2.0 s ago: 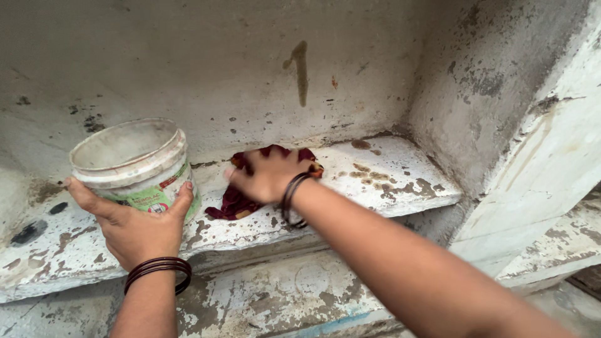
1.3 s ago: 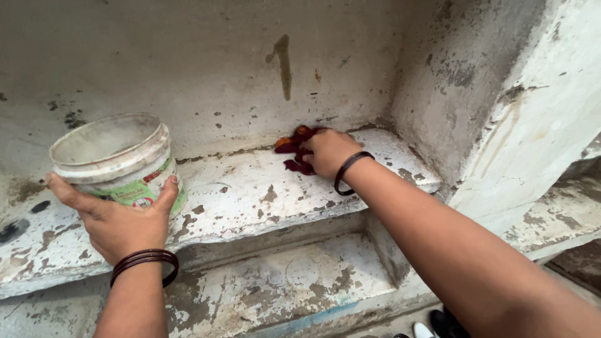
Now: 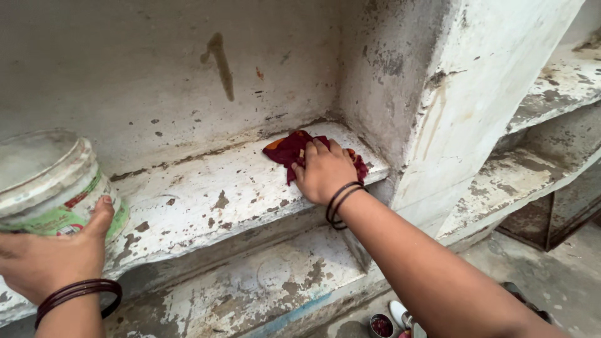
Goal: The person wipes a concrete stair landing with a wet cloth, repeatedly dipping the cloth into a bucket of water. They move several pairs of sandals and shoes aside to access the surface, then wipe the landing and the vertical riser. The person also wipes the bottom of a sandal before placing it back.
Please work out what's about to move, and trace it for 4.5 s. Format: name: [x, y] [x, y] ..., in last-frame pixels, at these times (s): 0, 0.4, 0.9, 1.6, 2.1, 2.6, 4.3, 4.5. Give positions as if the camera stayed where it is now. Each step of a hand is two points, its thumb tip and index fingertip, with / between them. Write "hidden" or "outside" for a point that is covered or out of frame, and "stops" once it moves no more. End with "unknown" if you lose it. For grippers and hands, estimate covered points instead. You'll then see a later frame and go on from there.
white plastic bucket with green label: [52, 192] [56, 187] [51, 190] [68, 179] [113, 176] [155, 173] [216, 141] [216, 140]
maroon and orange cloth: [305, 153] [295, 133] [171, 178] [318, 145] [333, 145] [331, 137] [280, 133] [317, 121]
left hand: [102, 216]/outside [99, 221]/[20, 244] [106, 213]/outside [122, 200]/[48, 224] [163, 184]/[138, 199] [184, 181]/[150, 171] [248, 170]/[175, 160] [248, 171]/[175, 154]
right hand: [295, 165]/[312, 142] [277, 140]/[298, 122] [157, 199]/[135, 179] [313, 163]/[315, 147] [336, 162]/[348, 147] [327, 148]/[336, 129] [296, 151]/[282, 134] [325, 138]/[320, 128]

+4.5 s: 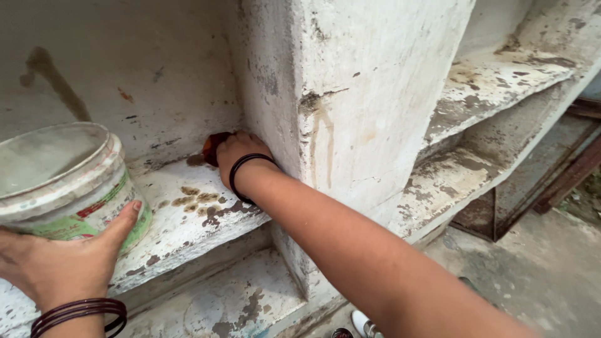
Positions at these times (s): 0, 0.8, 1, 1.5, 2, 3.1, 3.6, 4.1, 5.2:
white plastic bucket with green label: [66, 192] outside outside outside outside outside outside hidden outside
maroon and orange cloth: [218, 146] [185, 169] [124, 189] outside outside hidden outside outside outside
left hand: [125, 220]/outside [12, 236]/outside outside outside outside outside unknown
right hand: [228, 165]/[226, 153] [182, 182]/[190, 172] [123, 206]/[134, 194] outside outside outside outside outside outside

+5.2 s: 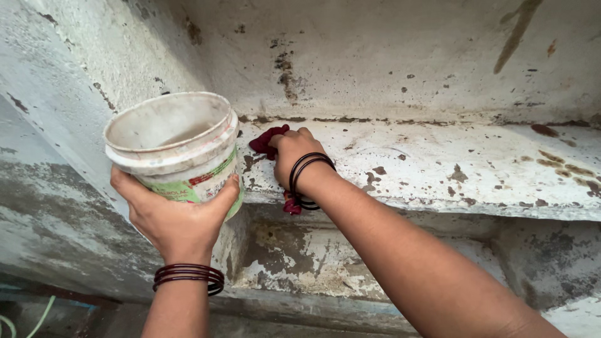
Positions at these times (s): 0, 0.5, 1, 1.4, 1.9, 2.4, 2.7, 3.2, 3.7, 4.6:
white plastic bucket with green label: [178, 155] [177, 165] [131, 221] [132, 221] [93, 244] [110, 243] [120, 246] [148, 240] [213, 169] [305, 105]
maroon and orange cloth: [272, 146] [272, 150] [229, 153] [211, 161] [215, 152] [207, 201] [211, 168] [234, 135] [366, 136] [395, 141]
left hand: [230, 174]/[116, 154] [232, 171]/[114, 160] [195, 224]/[75, 212] [196, 231]/[75, 211] [164, 246]/[24, 233] [176, 244]/[48, 252] [184, 250]/[57, 249] [210, 249]/[94, 235] [267, 191]/[171, 164] [335, 129]/[269, 92]
right hand: [287, 162]/[274, 144] [276, 164]/[274, 150] [232, 172]/[224, 159] [225, 169]/[208, 167] [218, 168]/[205, 163] [210, 204]/[187, 203] [227, 163]/[205, 162] [250, 144]/[239, 131] [372, 137]/[363, 125] [395, 159]/[401, 151]

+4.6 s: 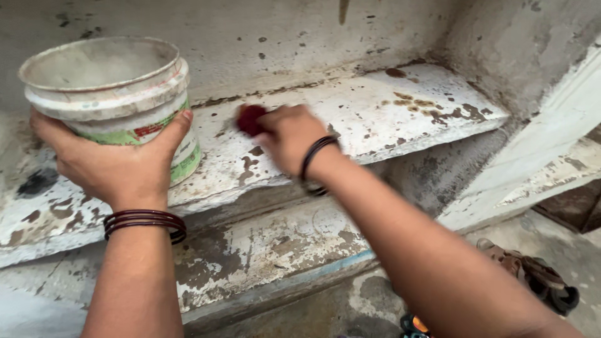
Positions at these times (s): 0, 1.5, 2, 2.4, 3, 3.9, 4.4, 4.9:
white plastic bucket with green label: [115, 108] [93, 130] [106, 168] [150, 190] outside [278, 314] [293, 248] [289, 241]
maroon and orange cloth: [254, 120] [234, 45] [100, 54] [232, 161] [269, 245] [297, 250] [301, 251] [298, 240]
left hand: [174, 127]/[43, 105] [177, 119]/[5, 113] [197, 123]/[35, 133] [153, 129]/[19, 131] [218, 269]/outside [319, 303]/[258, 292] [330, 264]/[287, 249] [323, 262]/[279, 242]
right hand: [258, 141]/[266, 128] [225, 59]/[227, 39] [72, 41]/[96, 46] [230, 134]/[226, 146] [279, 198]/[264, 196] [288, 305]/[277, 300] [304, 263]/[292, 250] [298, 248]/[290, 236]

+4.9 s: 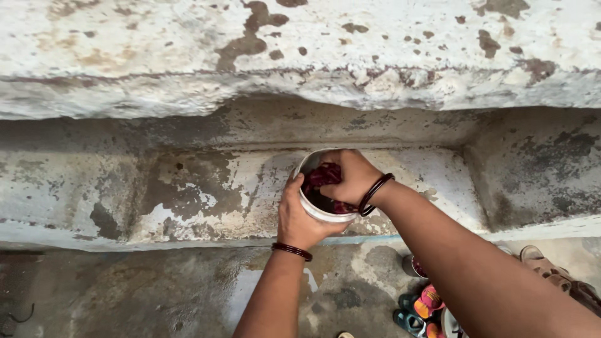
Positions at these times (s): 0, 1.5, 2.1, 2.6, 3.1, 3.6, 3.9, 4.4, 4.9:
white plastic bucket with green label: [329, 186] [391, 198] [391, 198] [391, 198] [355, 194] [325, 196] [330, 194] [319, 197] [312, 205]
maroon and orange cloth: [327, 180] [310, 172] [324, 164] [340, 164] [346, 177] [399, 187] [367, 183] [352, 183] [331, 203]
left hand: [348, 219]/[301, 173] [290, 159]/[304, 161] [287, 146]/[316, 153] [338, 213]/[274, 184] [341, 210]/[276, 187] [247, 205]/[256, 184] [293, 205]/[252, 181] [300, 212]/[232, 203] [287, 218]/[233, 202]
right hand: [323, 191]/[318, 170] [303, 161]/[304, 170] [315, 152]/[324, 152] [338, 150]/[345, 150] [361, 153]/[347, 150] [428, 173]/[408, 173] [414, 154]/[392, 164] [342, 190]/[362, 166] [338, 223]/[339, 200]

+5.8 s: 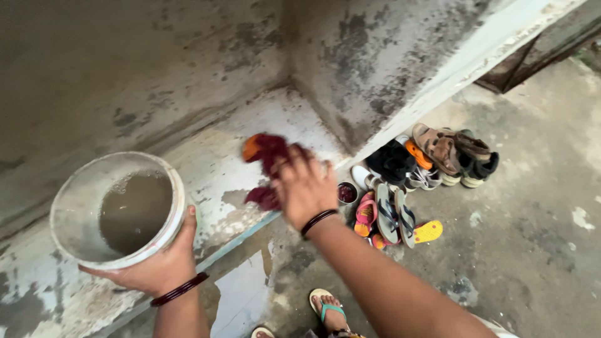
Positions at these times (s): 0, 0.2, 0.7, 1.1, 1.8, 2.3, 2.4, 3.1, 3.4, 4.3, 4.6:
white plastic bucket with green label: [122, 212] [131, 209] [139, 217] [143, 201] [46, 274] outside outside outside outside outside outside
maroon and orange cloth: [269, 164] [316, 138] [301, 104] [214, 141] [270, 104] [65, 218] [67, 220] [142, 166] [15, 240] [80, 246] [211, 130]
left hand: [189, 220]/[84, 248] [198, 212]/[94, 258] [210, 216]/[124, 241] [210, 209]/[106, 251] [137, 263]/[11, 313] [66, 296]/outside [73, 292]/outside [78, 293]/outside [30, 333]/outside outside outside
right hand: [277, 183]/[283, 158] [318, 161]/[326, 138] [301, 123]/[297, 94] [221, 175]/[209, 145] [269, 119]/[268, 101] [104, 255]/[49, 222] [100, 250]/[48, 223] [156, 194]/[139, 169] [40, 279]/outside [118, 244]/[81, 250] [216, 152]/[206, 132]

